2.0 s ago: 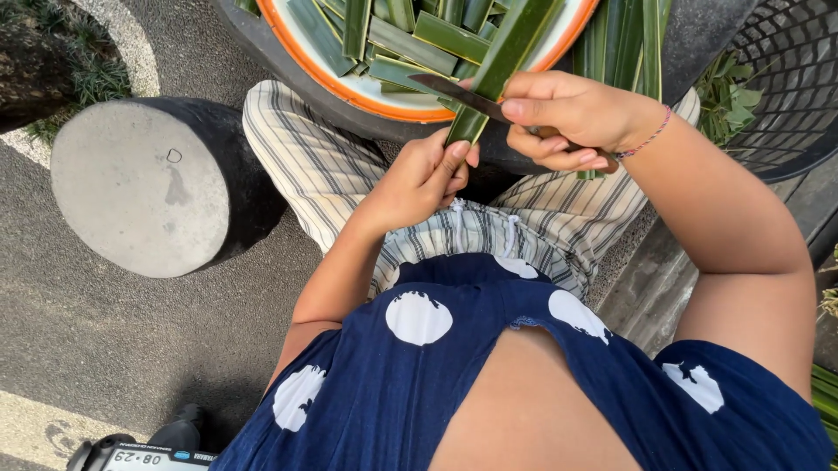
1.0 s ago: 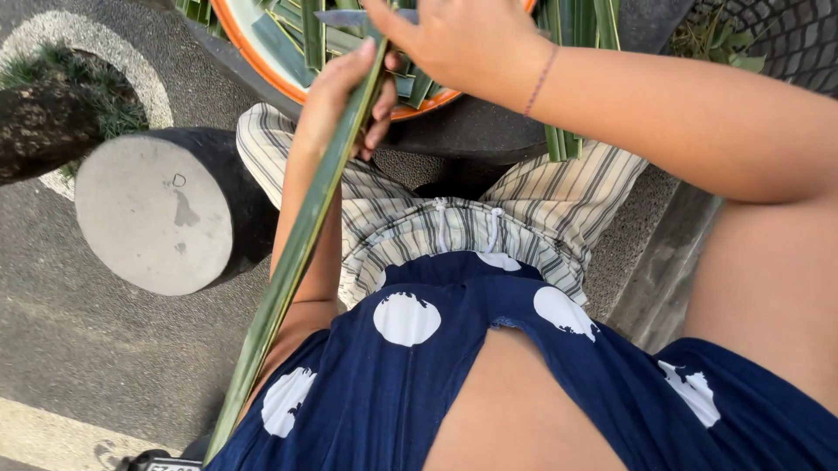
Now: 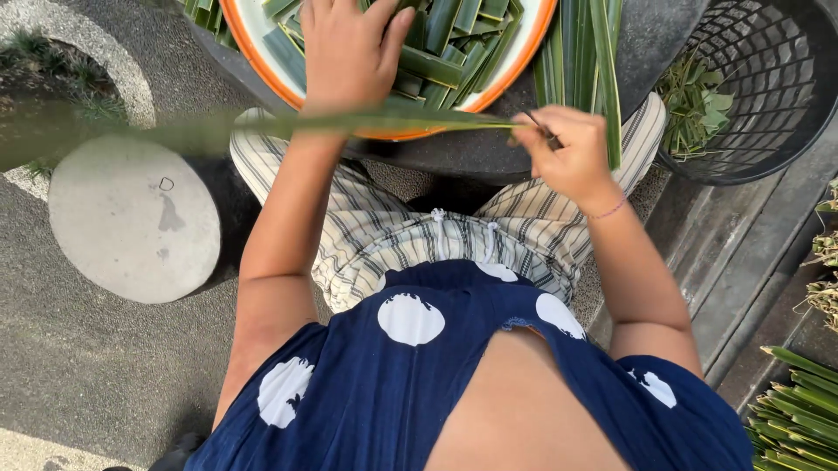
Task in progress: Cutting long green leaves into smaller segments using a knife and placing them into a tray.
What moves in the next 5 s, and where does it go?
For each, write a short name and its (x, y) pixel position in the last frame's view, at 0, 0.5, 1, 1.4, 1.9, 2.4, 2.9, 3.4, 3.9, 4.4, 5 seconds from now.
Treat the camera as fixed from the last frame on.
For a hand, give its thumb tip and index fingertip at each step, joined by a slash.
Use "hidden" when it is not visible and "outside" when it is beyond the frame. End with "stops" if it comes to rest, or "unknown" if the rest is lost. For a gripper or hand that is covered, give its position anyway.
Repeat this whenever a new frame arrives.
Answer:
knife with wooden handle: (543, 131) (495, 129) (513, 132) (515, 141) (504, 136) (458, 66) (468, 133) (455, 110) (459, 121) (482, 133) (464, 135)
long green palm leaf: (288, 126) (424, 60) (393, 69) (396, 76) (372, 69) (292, 72) (353, 74) (367, 81) (328, 78) (354, 86) (445, 78)
short green leaf segment: hidden hidden hidden hidden hidden (427, 73) (405, 132) (398, 120) (405, 138) (410, 148) (424, 144)
left hand: (407, 15)/(401, 17) (417, 52)/(474, 42) (384, 39)/(417, 43) (389, 32)/(421, 65) (385, 52)/(416, 78) (311, 89)/(340, 100) (362, 68)/(396, 79) (338, 58)/(381, 64) (337, 63)/(360, 92) (355, 95)/(396, 107) (427, 154)/(432, 177)
right hand: (518, 129)/(511, 122) (463, 155)/(453, 167) (456, 154)/(456, 130) (454, 173)/(455, 142) (449, 173)/(449, 143) (447, 98)/(464, 85) (430, 150)/(438, 138) (416, 143)/(420, 118) (417, 155)/(420, 132) (432, 172)/(433, 151) (485, 126)/(436, 129)

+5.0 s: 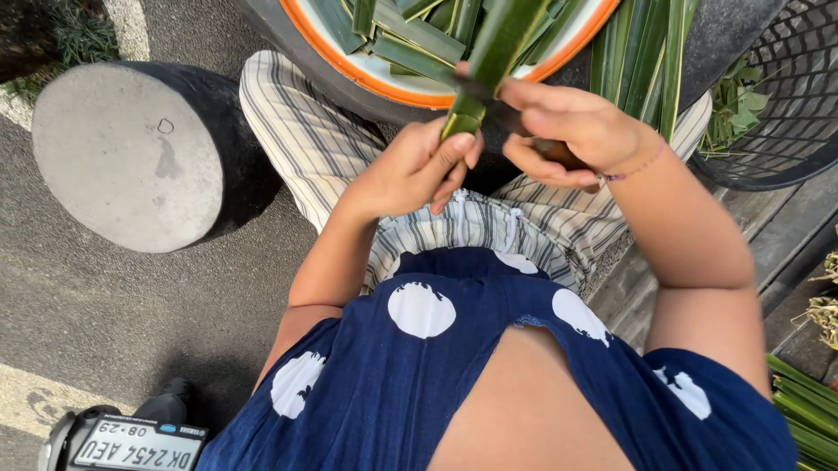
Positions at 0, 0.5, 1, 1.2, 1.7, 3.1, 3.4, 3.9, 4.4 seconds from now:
knife with wooden handle: (511, 115) (486, 100) (419, 24) (416, 1) (496, 8) (582, 108) (597, 67) (562, 96) (564, 114)
long green palm leaf: (498, 46) (504, 40) (407, 1) (300, 194) (338, 224) (317, 49) (540, 16) outside outside
short green leaf segment: (462, 120) (460, 112) (405, 83) hidden hidden hidden hidden hidden hidden
left hand: (466, 133)/(465, 159) (468, 122)/(466, 149) (402, 41)/(449, 60) (357, 26)/(416, 42) (432, 21)/(471, 64) (483, 13)/(456, 32) outside outside outside
right hand: (538, 108)/(477, 104) (507, 109)/(481, 132) (451, 34)/(429, 31) (443, 25)/outside (523, 23)/outside (571, 81)/(572, 60) (537, 86)/(541, 85) (493, 118)/(495, 94) (495, 127)/(495, 86)

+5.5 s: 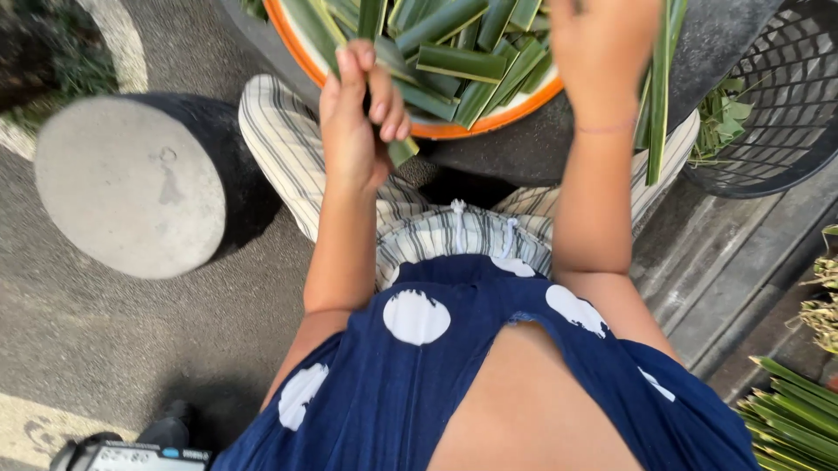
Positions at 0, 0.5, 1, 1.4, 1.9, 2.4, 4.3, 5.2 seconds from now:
knife with wooden handle: hidden (504, 82) (499, 98) (506, 114) (512, 114) (547, 95) hidden (565, 124)
long green palm leaf: (318, 33) (382, 48) (357, 53) (359, 58) (368, 49) (376, 33) (340, 251) (523, 35)
short green leaf segment: hidden (413, 100) (411, 112) (416, 114) (418, 100) (388, 82) hidden hidden
left hand: (335, 50)/(371, 65) (395, 46)/(424, 52) (358, 53)/(398, 52) (361, 41)/(404, 62) (379, 55)/(418, 41) (389, 85)/(412, 90) (454, 142)/(468, 147) (513, 62)/(504, 10)
right hand: outside (437, 126)/(450, 115) (435, 125)/(442, 112) (441, 153)/(440, 109) (440, 154)/(442, 130) (535, 121)/(489, 126) unknown

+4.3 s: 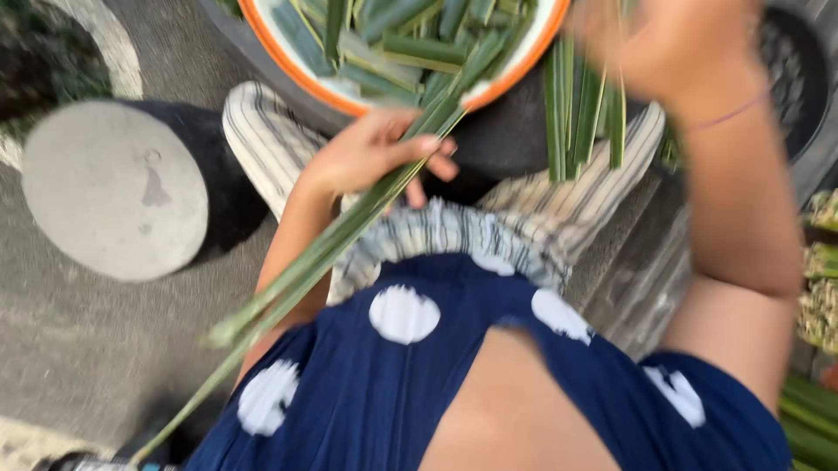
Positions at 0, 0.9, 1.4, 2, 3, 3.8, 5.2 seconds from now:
knife with wooden handle: hidden (539, 121) (580, 112) (640, 100) hidden hidden (650, 150)
long green palm leaf: (327, 249) (491, 39) (462, 22) (589, 108) (531, 140) hidden hidden
left hand: (432, 140)/(446, 145) (483, 64)/(472, 17) (450, 100)/(464, 101) (454, 190)/(456, 201) (434, 216)/(439, 226) unknown

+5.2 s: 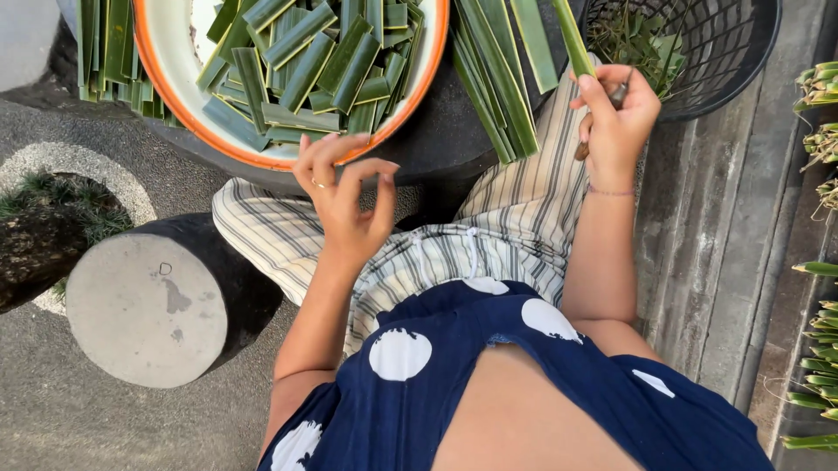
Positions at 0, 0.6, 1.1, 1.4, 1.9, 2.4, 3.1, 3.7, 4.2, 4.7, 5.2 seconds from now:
knife with wooden handle: (602, 115) (546, 156) (633, 78) (683, 74) (679, 91) (675, 108) (446, 202) (468, 166) (444, 190) hidden hidden
narrow long green leaf: (571, 33) (255, 253) (341, 207) (339, 223) (326, 239) (82, 393) (345, 353) (389, 262) (394, 221) (366, 268) (370, 244)
wide long green leaf: (533, 39) (533, 39) (571, 1) (594, 2) outside outside (363, 313) (374, 263) (379, 222) (350, 269) (355, 244)
left hand: (384, 171)/(385, 168) (440, 218)/(424, 213) (350, 173)/(361, 150) (342, 171)/(354, 159) (319, 187)/(337, 174) (8, 367)/(34, 341) (380, 249)/(404, 242) (397, 253)/(410, 250) (400, 227)/(414, 236) (368, 222)/(390, 226) (374, 199)/(398, 199)
right hand: (580, 78)/(589, 76) (530, 169)/(530, 159) (600, 74)/(627, 43) (627, 85)/(660, 49) (742, 11)/(736, 2) (778, 67)/(749, 62) (408, 209)/(406, 196) (424, 198)/(424, 178) (406, 191)/(405, 175) unknown

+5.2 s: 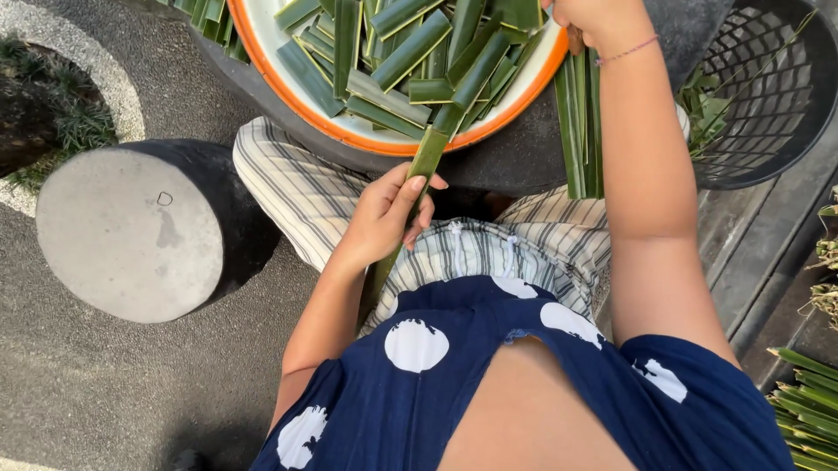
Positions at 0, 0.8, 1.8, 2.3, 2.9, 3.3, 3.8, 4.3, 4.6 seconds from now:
knife with wooden handle: hidden (534, 153) (527, 188) (508, 159) (461, 162) (541, 111) (499, 146) (448, 142) (444, 140)
narrow long green leaf: (399, 222) (444, 176) (454, 189) (452, 177) (192, 243) outside (413, 15) (437, 80) (439, 92)
wide long green leaf: (399, 222) (444, 176) (454, 189) (452, 177) (193, 247) outside (413, 15) (437, 80) (439, 92)
short green leaf segment: hidden (465, 171) (463, 181) (458, 172) (436, 185) (461, 107) (433, 100) (421, 159) (422, 159)
left hand: (419, 179)/(439, 185) (445, 177)/(460, 186) (464, 198)/(473, 206) (458, 185)/(458, 200) (419, 198)/(406, 194) (439, 135)/(360, 44) (439, 104)/(457, 92) (426, 178)/(441, 175) (429, 172)/(442, 170)

